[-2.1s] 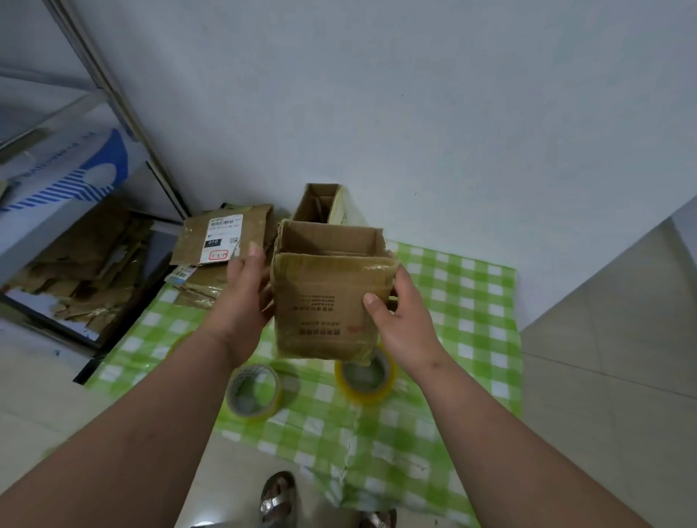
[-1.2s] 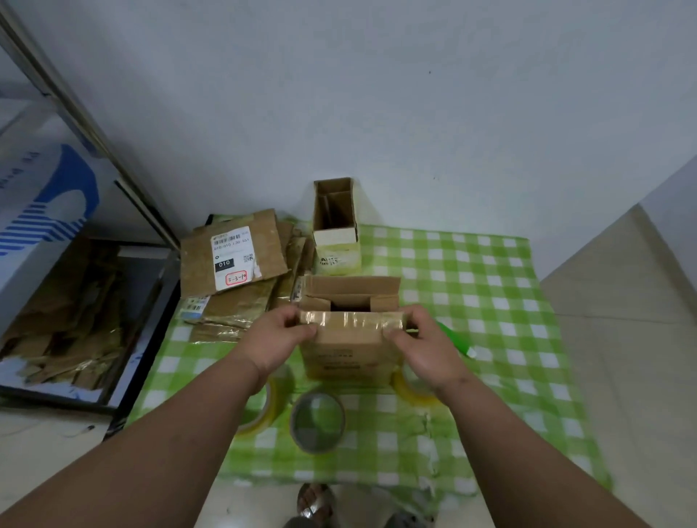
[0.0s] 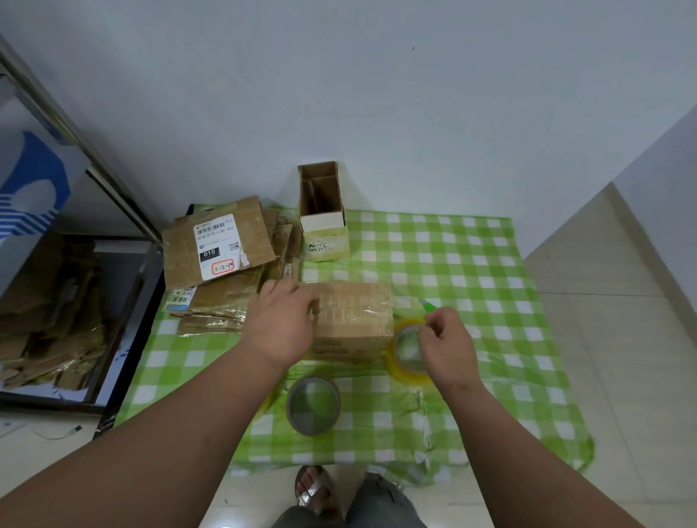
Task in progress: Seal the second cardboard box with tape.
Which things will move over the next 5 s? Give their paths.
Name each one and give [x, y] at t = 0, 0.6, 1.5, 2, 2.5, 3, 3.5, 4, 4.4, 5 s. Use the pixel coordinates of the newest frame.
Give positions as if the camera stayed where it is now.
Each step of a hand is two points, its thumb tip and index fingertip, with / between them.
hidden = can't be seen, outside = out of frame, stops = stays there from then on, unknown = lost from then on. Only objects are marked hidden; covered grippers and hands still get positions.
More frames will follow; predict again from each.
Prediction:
brown cardboard box: [348, 319] [363, 313] [349, 298] stops
yellow tape roll: [412, 352] [417, 340] [345, 301] [332, 301] [358, 287] [393, 294] [410, 294] [430, 302] [425, 317] [412, 322]
left hand: [309, 305]/[322, 283] [313, 311]/[318, 310] [323, 283]/[318, 281] [294, 280]/[293, 282] [273, 281]/[273, 287] [257, 295]/[251, 290] [261, 298]/[257, 290] [261, 294]/[259, 292] [261, 301]/[260, 299] [280, 302]/[276, 305]
right hand: [423, 327]/[424, 321] [421, 351]/[412, 344] [359, 288]/[354, 293] [340, 296]/[344, 297] [354, 280]/[367, 274] [367, 262]/[403, 272] [390, 263]/[405, 274] [398, 276]/[411, 280] [398, 293]/[414, 297] [396, 298]/[402, 298]

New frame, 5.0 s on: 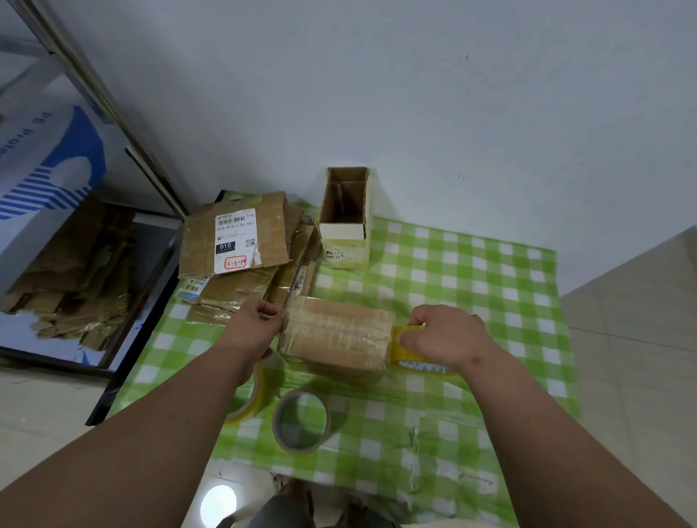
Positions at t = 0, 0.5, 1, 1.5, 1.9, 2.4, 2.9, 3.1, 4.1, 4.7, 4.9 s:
brown cardboard box: [337, 339] [345, 334] [351, 333] [348, 338] [357, 338] [438, 318] [448, 308] [445, 303] stops
yellow tape roll: [421, 351] [417, 354] [411, 359] [404, 364] [421, 381] [439, 400] [414, 386] [411, 382] [404, 403] [393, 387] [394, 388]
green utility knife: [464, 357] [464, 357] [464, 357] [464, 357] [464, 357] [464, 357] [464, 357] [464, 357] [464, 357] [464, 357] [456, 344]
left hand: [284, 311]/[279, 312] [306, 303]/[295, 317] [344, 325]/[288, 310] [307, 308]/[300, 326] [305, 295]/[304, 292] [388, 276]/[383, 240] [423, 322]/[408, 268] [422, 323]/[407, 267] [409, 340]/[405, 266] [405, 351]/[385, 280] [398, 354]/[364, 316]
right hand: [403, 329]/[410, 329] [397, 326]/[407, 330] [356, 332]/[394, 334] [382, 310]/[395, 338] [398, 349]/[388, 317] [428, 355]/[437, 346] [413, 366]/[427, 337] [410, 367]/[422, 346] [411, 382]/[410, 405] [450, 368]/[450, 375] [464, 356]/[465, 343]

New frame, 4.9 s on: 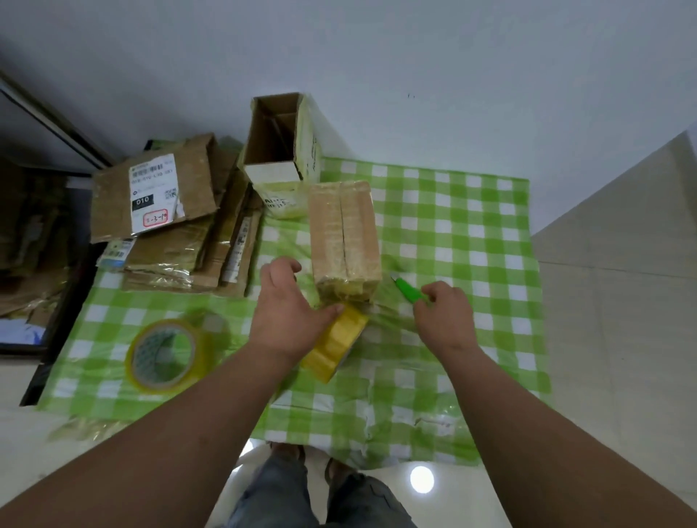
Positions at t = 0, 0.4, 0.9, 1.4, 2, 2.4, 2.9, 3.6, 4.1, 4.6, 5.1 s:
brown cardboard box: [344, 241] [344, 241] [344, 241] [344, 241] [344, 241] [344, 241] [344, 241] [344, 241] [357, 228] stops
yellow tape roll: [334, 342] [332, 344] [334, 341] [333, 341] [335, 341] [333, 338] [335, 340] [326, 334] [333, 331] [354, 335] [361, 350]
green utility knife: [408, 290] [405, 301] [412, 297] [369, 307] [353, 296] [390, 304] [386, 340] stops
left hand: [341, 305]/[301, 268] [328, 309]/[320, 286] [334, 307]/[335, 297] [340, 305]/[340, 300] [340, 296]/[340, 298] [340, 295]/[335, 299] [340, 302]/[337, 305] [320, 267]/[298, 230] [347, 277]/[348, 236] [324, 273]/[334, 226] [353, 296]/[350, 298]
right hand: [420, 301]/[424, 287] [417, 317]/[417, 308] [406, 309]/[412, 295] [363, 305]/[367, 299] [351, 295]/[360, 295] [391, 300]/[398, 301] [387, 311]/[388, 299] [347, 312]/[349, 319] [355, 307]/[353, 312] [361, 303]/[361, 311] [358, 292]/[353, 303]

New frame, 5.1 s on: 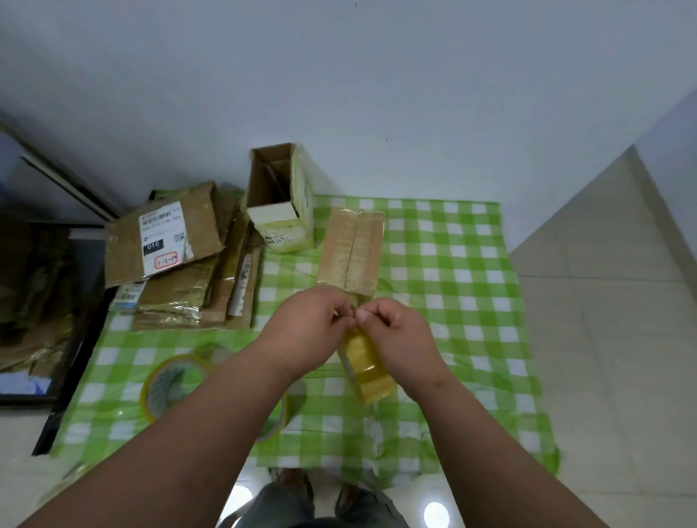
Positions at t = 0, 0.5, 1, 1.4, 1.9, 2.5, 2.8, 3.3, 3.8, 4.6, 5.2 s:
yellow tape roll: [365, 364] [350, 340] [377, 325] [433, 324] [430, 311] [403, 316] [396, 313] [388, 305] [385, 299] stops
left hand: [354, 316]/[351, 318] [308, 298]/[305, 305] [307, 286]/[304, 289] [287, 274]/[281, 275] [295, 272]/[289, 271] [313, 290]/[308, 292] [319, 281]/[302, 272] [310, 290]/[326, 276] [328, 293]/[334, 272] [330, 291]/[328, 274] [325, 292]/[323, 280]
right hand: [358, 313]/[354, 322] [364, 344]/[366, 352] [392, 328]/[394, 328] [426, 295]/[443, 315] [420, 279]/[433, 300] [388, 283]/[400, 294] [383, 280]/[396, 275] [372, 309]/[378, 295] [364, 302]/[383, 294] [352, 297]/[378, 295] [353, 297]/[375, 291]

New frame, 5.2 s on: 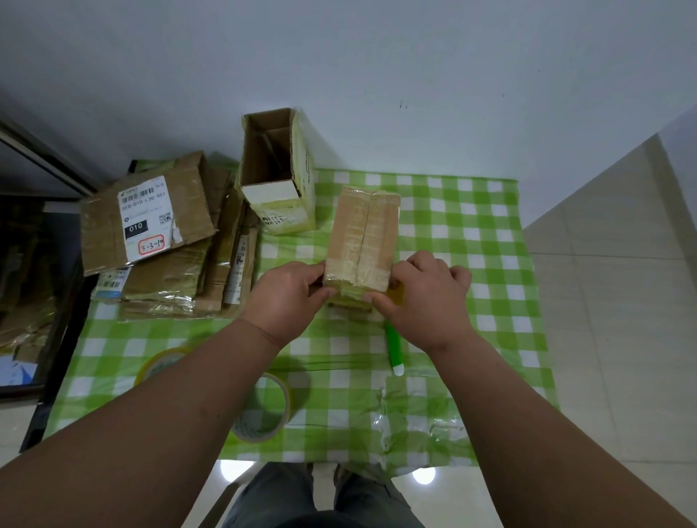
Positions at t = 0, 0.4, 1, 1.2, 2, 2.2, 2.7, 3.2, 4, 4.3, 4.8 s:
brown cardboard box: [363, 246] [362, 245] [388, 250] [383, 241] stops
yellow tape roll: [394, 293] [397, 293] [356, 333] [349, 319] [346, 331] [347, 326] [347, 314] [347, 323] [349, 329] stops
green utility knife: [394, 346] [394, 346] [394, 346] [394, 346] [394, 346] [394, 346] [393, 332] [406, 301] [351, 289] [352, 289] [346, 285]
left hand: [332, 284]/[330, 270] [329, 275]/[329, 266] [366, 285]/[351, 225] [352, 274]/[344, 210] [352, 266]/[343, 199] [350, 262]/[324, 228] [345, 310]/[323, 279] [334, 304]/[336, 292] [341, 300]/[341, 290] stops
right hand: [364, 291]/[388, 283] [377, 295]/[388, 285] [352, 317]/[367, 305] [347, 319]/[361, 301] [346, 329]/[350, 335] [355, 333]/[353, 335] [386, 341]/[400, 335] [399, 308]/[403, 303] [347, 285]/[353, 280] [348, 285]/[356, 281] [342, 282]/[352, 276]

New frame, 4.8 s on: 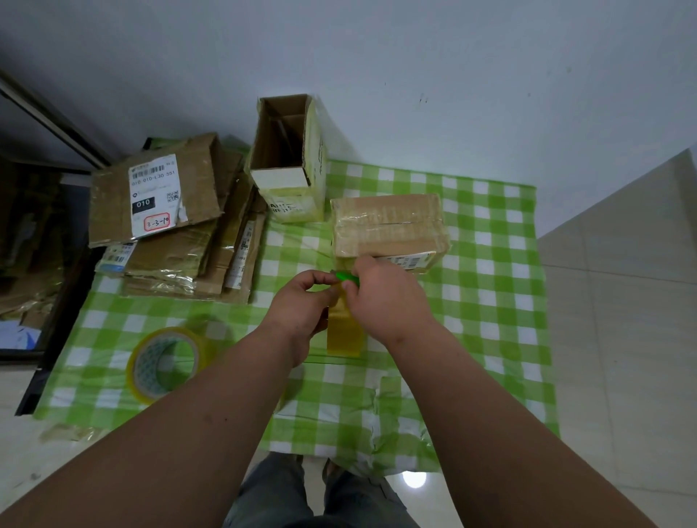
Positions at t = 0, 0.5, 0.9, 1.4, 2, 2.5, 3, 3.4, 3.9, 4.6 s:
brown cardboard box: [388, 232] [388, 232] [388, 232] [388, 232] [382, 217] [383, 212] [385, 212] [377, 213] [355, 220] [348, 242]
yellow tape roll: [344, 323] [341, 320] [342, 329] [355, 331] [380, 289] [381, 284] [382, 281] [390, 273] [379, 276] [353, 345]
green utility knife: [346, 278] [403, 291] [405, 305] [407, 322] [409, 341] [409, 341] [409, 341] [409, 341] [409, 341] hidden
left hand: [340, 293]/[341, 284] [332, 300]/[340, 287] [336, 307]/[343, 297] [317, 283]/[301, 250] [326, 245]/[341, 205] [351, 248]/[345, 207] [345, 245]/[342, 213] [333, 243]/[334, 207] [298, 239]/[312, 204] [326, 251]/[318, 212]
right hand: [344, 274]/[355, 270] [404, 291]/[410, 293] [377, 300]/[379, 287] [369, 302]/[366, 308] [396, 280]/[394, 291] [397, 271]/[393, 275] [400, 267]/[396, 272] [411, 255]/[406, 258] [397, 260]/[393, 263] [372, 324]/[368, 332]

